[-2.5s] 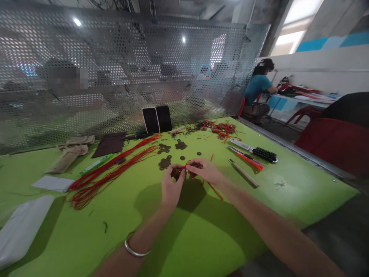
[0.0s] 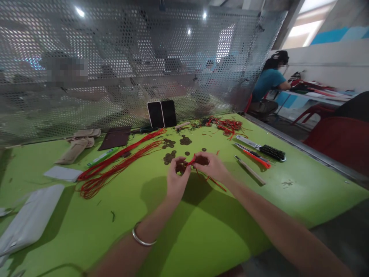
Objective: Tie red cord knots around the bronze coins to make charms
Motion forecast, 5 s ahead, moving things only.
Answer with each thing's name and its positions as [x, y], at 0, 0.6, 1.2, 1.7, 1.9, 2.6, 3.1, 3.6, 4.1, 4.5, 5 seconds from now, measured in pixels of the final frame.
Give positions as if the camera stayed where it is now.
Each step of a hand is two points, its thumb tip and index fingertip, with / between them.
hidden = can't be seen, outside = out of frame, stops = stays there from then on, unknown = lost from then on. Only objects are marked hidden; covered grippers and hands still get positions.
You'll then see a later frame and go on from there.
bronze coin charm with red cord: [187, 165] [192, 167] [187, 173] [187, 184] [184, 184] [189, 189] [188, 186] stops
left hand: [191, 167]/[186, 160] [188, 166]/[189, 161] [190, 178]/[190, 178] [189, 186]/[187, 184] [183, 182]/[180, 179] [197, 194]/[194, 191] [194, 191]/[192, 188] [190, 188]/[188, 186] stops
right hand: [192, 165]/[192, 162] [196, 162]/[197, 163] [189, 173]/[185, 168] [187, 184]/[185, 183] [186, 189]/[184, 188] [192, 183]/[190, 187] [191, 182]/[187, 179] [189, 190]/[186, 186] [189, 188]/[187, 185] [190, 184]/[187, 183] [189, 189]/[186, 185]

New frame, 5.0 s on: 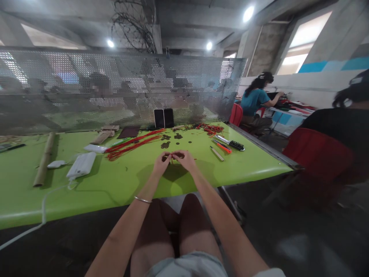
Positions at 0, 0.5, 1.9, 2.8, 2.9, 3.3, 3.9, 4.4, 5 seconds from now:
right hand: [173, 156]/[171, 155] [174, 156]/[172, 155] [172, 158]/[172, 160] [176, 159]/[177, 162] [176, 159]/[176, 162] [176, 155]/[175, 158] [175, 155]/[173, 156] [175, 157]/[175, 157] [176, 156]/[175, 154]

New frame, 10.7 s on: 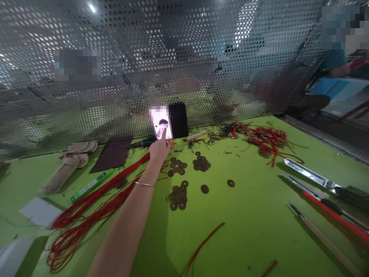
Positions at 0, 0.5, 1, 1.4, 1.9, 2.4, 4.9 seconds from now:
bronze coin charm with red cord: hidden hidden hidden outside [225, 275] [183, 250] outside
left hand: [167, 142]/[163, 127] [167, 141]/[164, 129] [186, 151]/[190, 152] outside [232, 272]/[227, 267] [185, 269]/[182, 274] outside

